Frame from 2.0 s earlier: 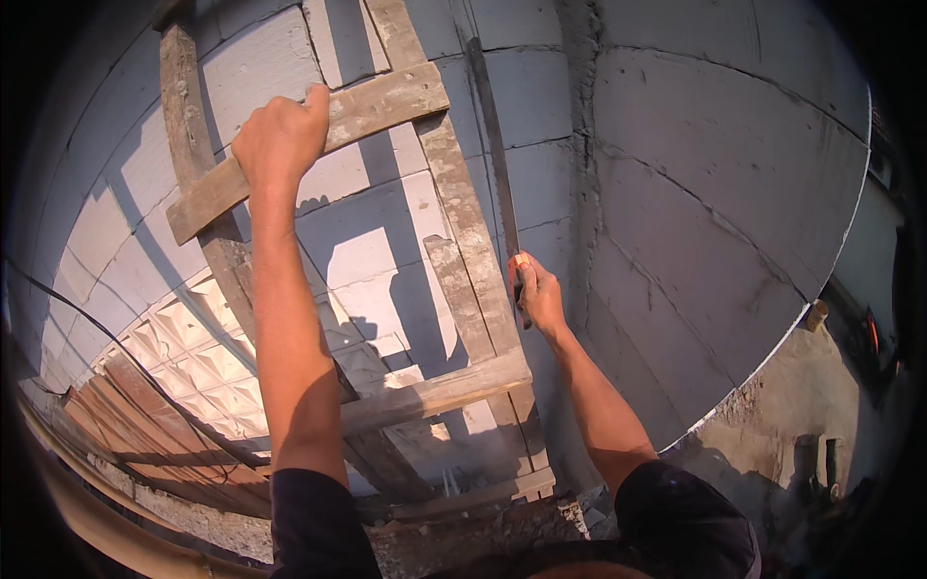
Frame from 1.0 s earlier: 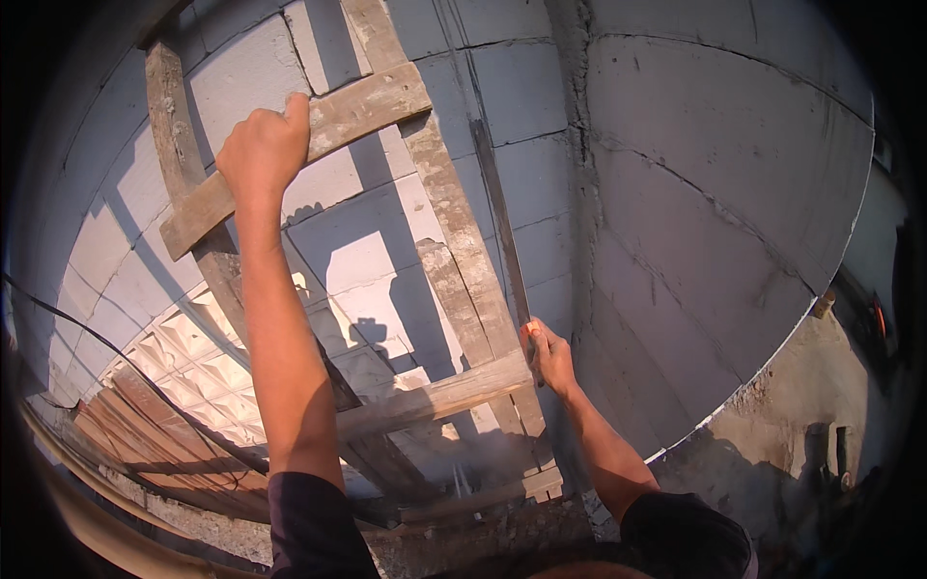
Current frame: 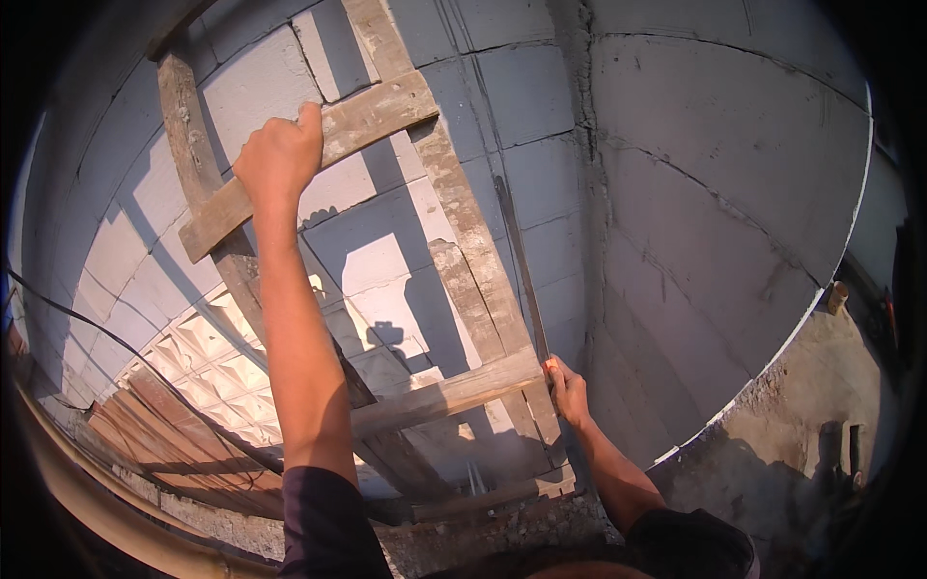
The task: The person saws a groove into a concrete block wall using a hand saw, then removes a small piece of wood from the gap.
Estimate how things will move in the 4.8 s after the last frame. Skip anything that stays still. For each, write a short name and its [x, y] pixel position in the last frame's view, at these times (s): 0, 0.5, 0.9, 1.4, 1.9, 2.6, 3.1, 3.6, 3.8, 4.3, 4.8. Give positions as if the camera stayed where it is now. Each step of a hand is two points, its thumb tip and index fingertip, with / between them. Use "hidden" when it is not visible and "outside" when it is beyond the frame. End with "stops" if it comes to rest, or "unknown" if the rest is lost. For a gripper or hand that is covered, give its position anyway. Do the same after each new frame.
hand saw with orange handle: [530, 304] [484, 25] [513, 246] [503, 99] [514, 242] [476, 13] [544, 323] [482, 19] [500, 167] [485, 57] [524, 265]
left hand: [312, 107]/[290, 143] [322, 100]/[301, 137] [307, 107]/[285, 144] [315, 106]/[294, 142] [309, 107]/[285, 144] [325, 100]/[303, 136] [315, 102]/[292, 138] [329, 98]/[307, 135] [310, 106]/[287, 144] [316, 104]/[295, 141] [307, 102]/[283, 137]
right hand: [554, 363]/[553, 356] [518, 95]/[509, 92] [536, 304]/[537, 298] [536, 185]/[532, 166] [544, 302]/[543, 298] [511, 79]/[504, 81] [562, 378]/[564, 362] [516, 86]/[510, 104] [530, 231]/[529, 233] [518, 128]/[510, 126] [552, 323]/[551, 315]

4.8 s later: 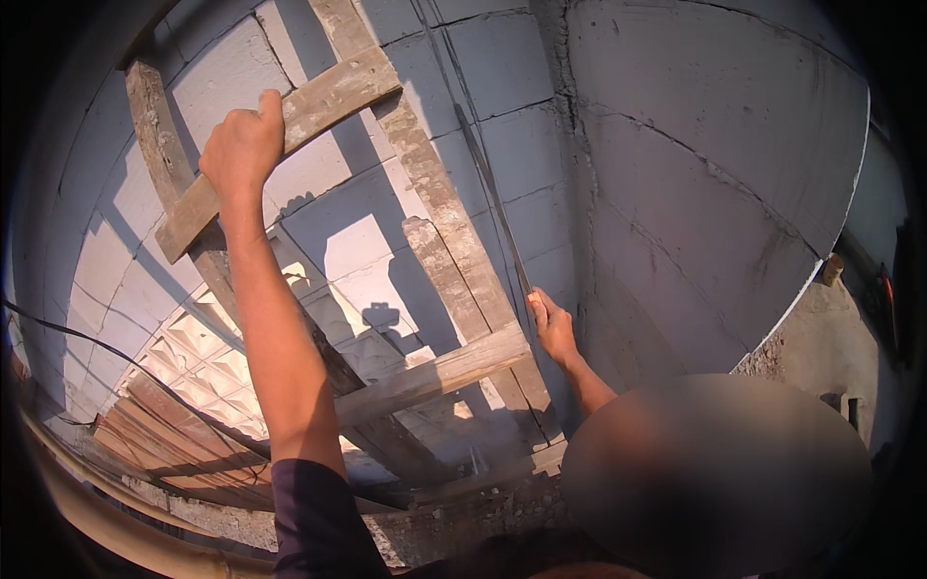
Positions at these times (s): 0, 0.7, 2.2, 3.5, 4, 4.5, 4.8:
hand saw with orange handle: [508, 239] [487, 39] [628, 562] [675, 447] [644, 368] [630, 319] [644, 298]
right hand: [540, 298]/[539, 289] [523, 106]/[524, 124] [631, 553]/[644, 546] [707, 485]/[717, 465] [697, 383]/[704, 357] [680, 295]/[681, 289] [705, 266]/[695, 273]

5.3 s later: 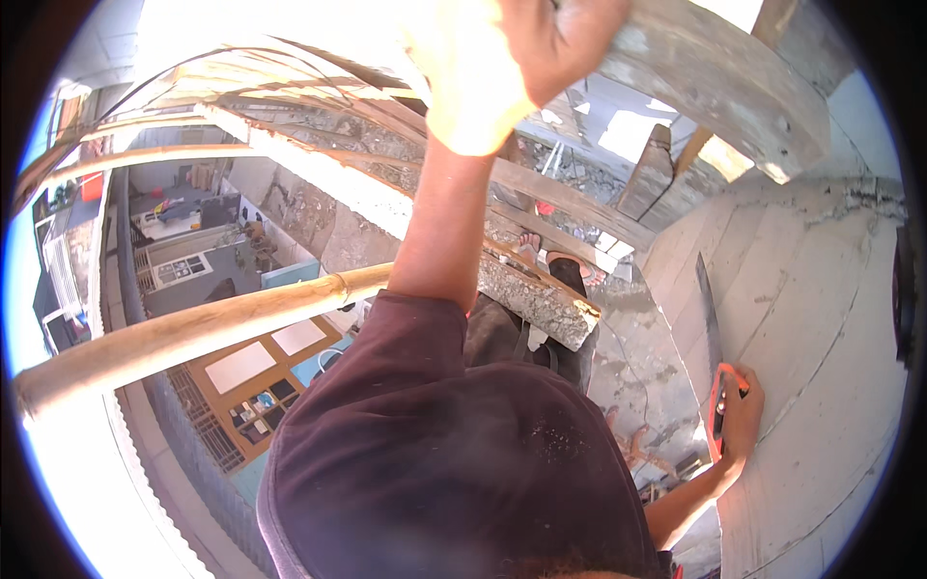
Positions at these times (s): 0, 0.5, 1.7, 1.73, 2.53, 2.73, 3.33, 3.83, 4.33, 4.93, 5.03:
hand saw with orange handle: [713, 333] [707, 317] [712, 321] [714, 320] [715, 330] [724, 334] [724, 328] [834, 319] hidden hidden hidden
left hand: outside outside/[543, 6] outside outside outside outside outside outside [649, 272]/[694, 187] [832, 227]/[813, 267] [827, 221]/[805, 258]
right hand: [730, 373]/[727, 368] [733, 359]/[728, 359] [736, 362]/[732, 357] [736, 361]/[732, 356] [736, 342]/[729, 340] [741, 349]/[734, 345] [731, 364]/[725, 362] [684, 519]/[699, 493] [799, 477]/[834, 435] unknown

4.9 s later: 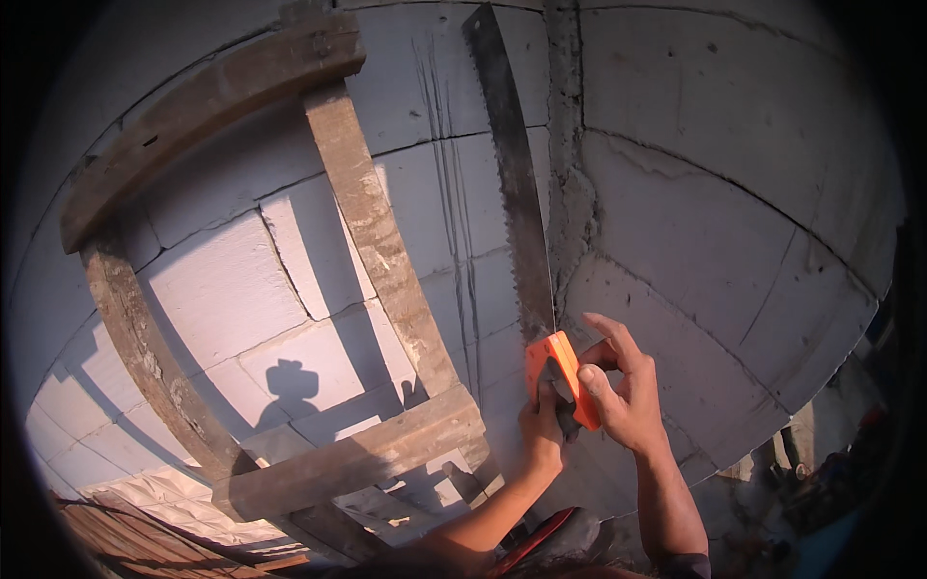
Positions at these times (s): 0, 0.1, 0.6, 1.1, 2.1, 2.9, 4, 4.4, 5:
hand saw with orange handle: [527, 239] [524, 239] [521, 210] [514, 216] [522, 204] [532, 259] [527, 220] [519, 368] [510, 202]
left hand: [539, 376]/[563, 395] [536, 379]/[558, 398] [537, 360]/[559, 379] [523, 352]/[550, 374] [523, 336]/[553, 363] [530, 391]/[560, 409] [527, 358]/[559, 383] [527, 450]/[549, 465] [512, 344]/[549, 365]
right hand: [577, 370]/[589, 321] [573, 273]/[598, 238] [496, 73]/[506, 80] [479, 65]/[496, 74] [489, 63]/[502, 72] [502, 116]/[512, 129] [494, 64]/[509, 78] [492, 261]/[504, 269] [479, 58]/[493, 65]

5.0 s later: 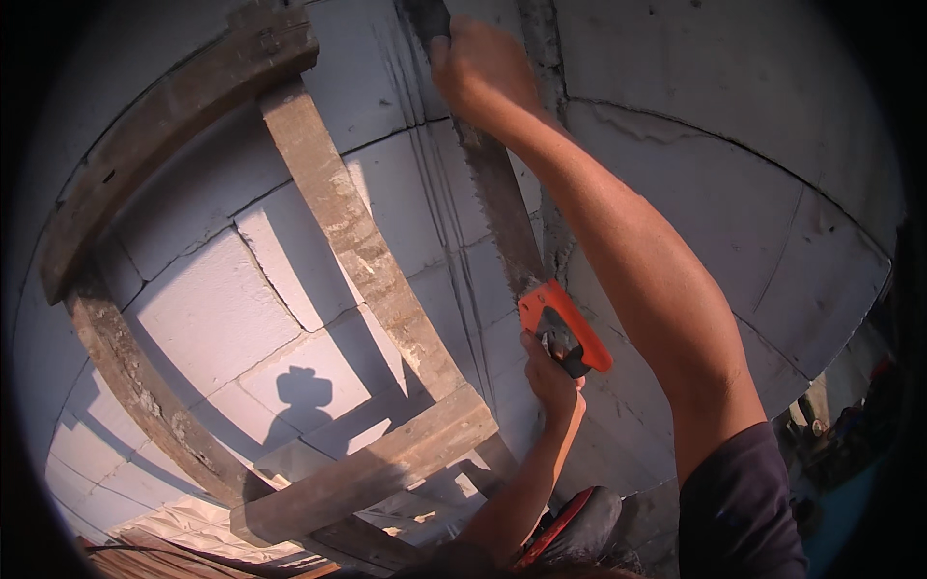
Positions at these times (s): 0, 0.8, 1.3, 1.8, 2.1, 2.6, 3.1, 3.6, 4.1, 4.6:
hand saw with orange handle: [497, 188] [519, 239] [541, 395] [522, 329] [524, 389] [516, 337] [504, 222] [482, 170] [520, 378] [484, 160]
left hand: [516, 334]/[557, 351] [529, 367]/[564, 384] [552, 456]/[578, 462] [532, 410]/[549, 403] [529, 449]/[548, 448] [559, 437]/[528, 428] [609, 362]/[590, 363] [599, 329]/[585, 336] [588, 458]/[578, 459] [593, 316]/[586, 326]
right hand: [446, 42]/[462, 49] [468, 84]/[484, 98] [503, 314]/[516, 316] [483, 224]/[497, 231] [496, 300]/[508, 306] [496, 241]/[511, 251] [457, 76]/[470, 88] [433, 34]/[441, 39] [485, 297]/[499, 300] [433, 20]/[445, 23]

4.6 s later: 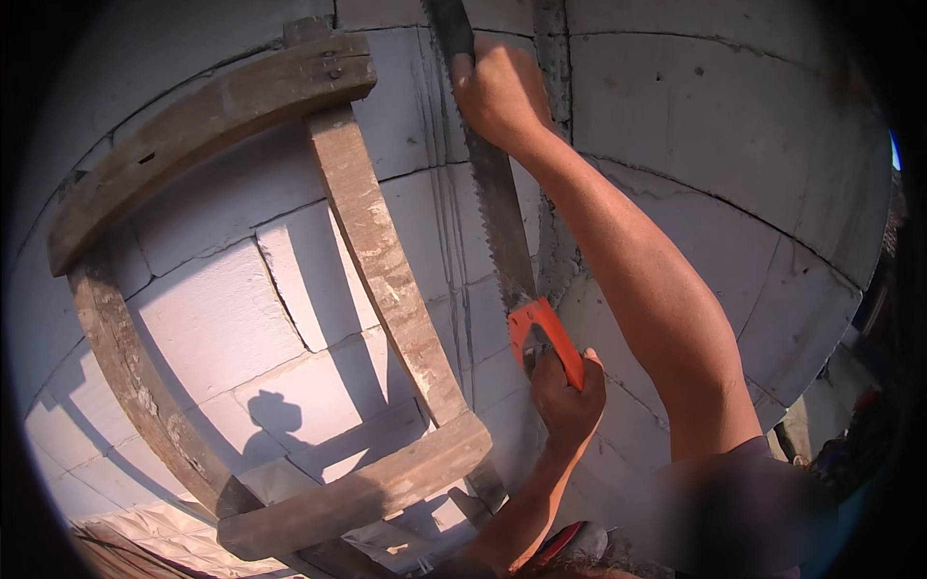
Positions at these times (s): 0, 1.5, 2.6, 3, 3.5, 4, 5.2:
hand saw with orange handle: [498, 203] [515, 415] [518, 320] [492, 373] [496, 378] [485, 418] [509, 465]
left hand: [585, 354]/[577, 363] [572, 483]/[558, 483] [581, 423]/[574, 432] [551, 452]/[542, 453] [540, 438]/[534, 440] [538, 471]/[533, 469] [562, 504]/[564, 509]
right hand: [466, 64]/[475, 67] [501, 336]/[512, 334] [494, 196]/[507, 206] [460, 284]/[474, 288] [481, 303]/[493, 306] [455, 361]/[464, 358] [492, 419]/[501, 420]

